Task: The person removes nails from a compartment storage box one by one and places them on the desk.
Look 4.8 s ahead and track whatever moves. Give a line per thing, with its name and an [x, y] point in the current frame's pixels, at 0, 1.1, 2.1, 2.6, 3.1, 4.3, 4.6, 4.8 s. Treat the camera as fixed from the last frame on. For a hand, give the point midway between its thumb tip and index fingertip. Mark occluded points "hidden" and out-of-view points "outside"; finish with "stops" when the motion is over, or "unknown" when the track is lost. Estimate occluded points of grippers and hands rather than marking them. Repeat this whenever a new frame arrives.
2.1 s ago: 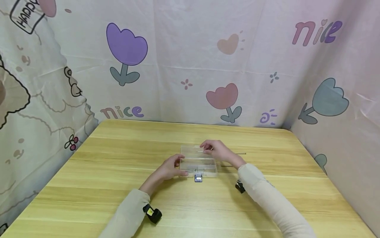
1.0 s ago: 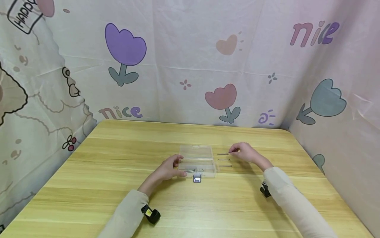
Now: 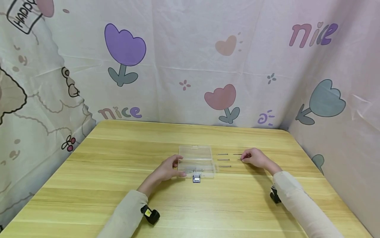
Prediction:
right hand: [239, 162] [238, 162] [237, 158] [218, 157] [196, 162] [186, 166] stops

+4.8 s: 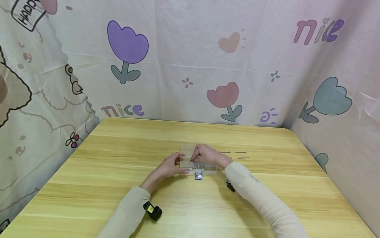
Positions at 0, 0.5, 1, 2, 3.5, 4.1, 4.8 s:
long silver nail: hidden [194, 162] [195, 162] [210, 156] [246, 164] stops
right hand: [188, 163] [188, 164] [189, 164] [206, 158] [243, 167] stops

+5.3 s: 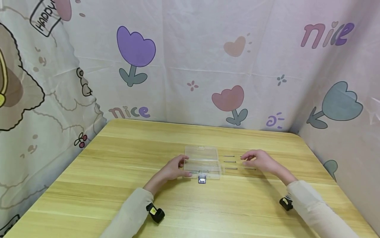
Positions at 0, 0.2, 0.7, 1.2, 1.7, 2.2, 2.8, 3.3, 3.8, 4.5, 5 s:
short silver nail: hidden hidden hidden hidden hidden hidden hidden hidden hidden [240, 151] [254, 153]
right hand: [240, 163] [230, 164] [207, 171] [204, 174] [203, 175] [203, 174] [202, 175] [204, 173] [210, 161] [237, 152] [253, 153]

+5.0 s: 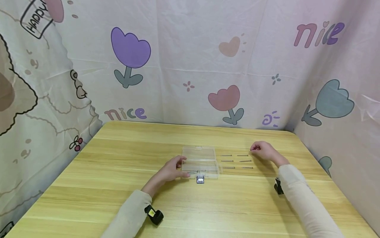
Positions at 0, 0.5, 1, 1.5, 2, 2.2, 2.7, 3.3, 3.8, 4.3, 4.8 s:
right hand: [249, 152] [254, 157] [255, 157] [255, 157] [256, 155] [253, 151] [221, 160] [204, 173] stops

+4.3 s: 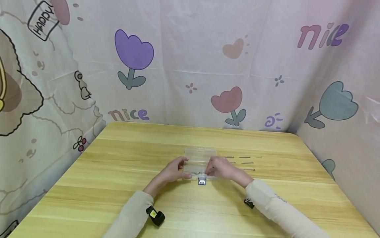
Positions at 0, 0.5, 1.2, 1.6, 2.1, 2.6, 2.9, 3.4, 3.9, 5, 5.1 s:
short silver nail: hidden hidden hidden hidden [226, 161] [239, 157] [248, 158] [260, 157] [262, 163] stops
right hand: [204, 177] [204, 177] [206, 172] [211, 167] [224, 161] [237, 157] [245, 158] [258, 160] [260, 165] stops

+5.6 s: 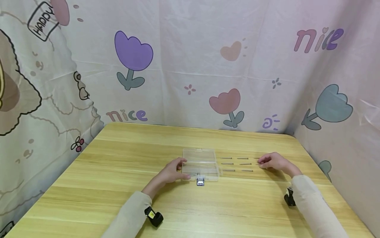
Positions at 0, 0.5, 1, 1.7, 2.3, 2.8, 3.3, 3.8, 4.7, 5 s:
short silver nail: hidden hidden hidden hidden hidden hidden hidden [212, 167] [239, 161] [250, 163]
right hand: [258, 166] [248, 160] [220, 167] [204, 176] [203, 177] [203, 177] [204, 177] [209, 169] [237, 163] [248, 165]

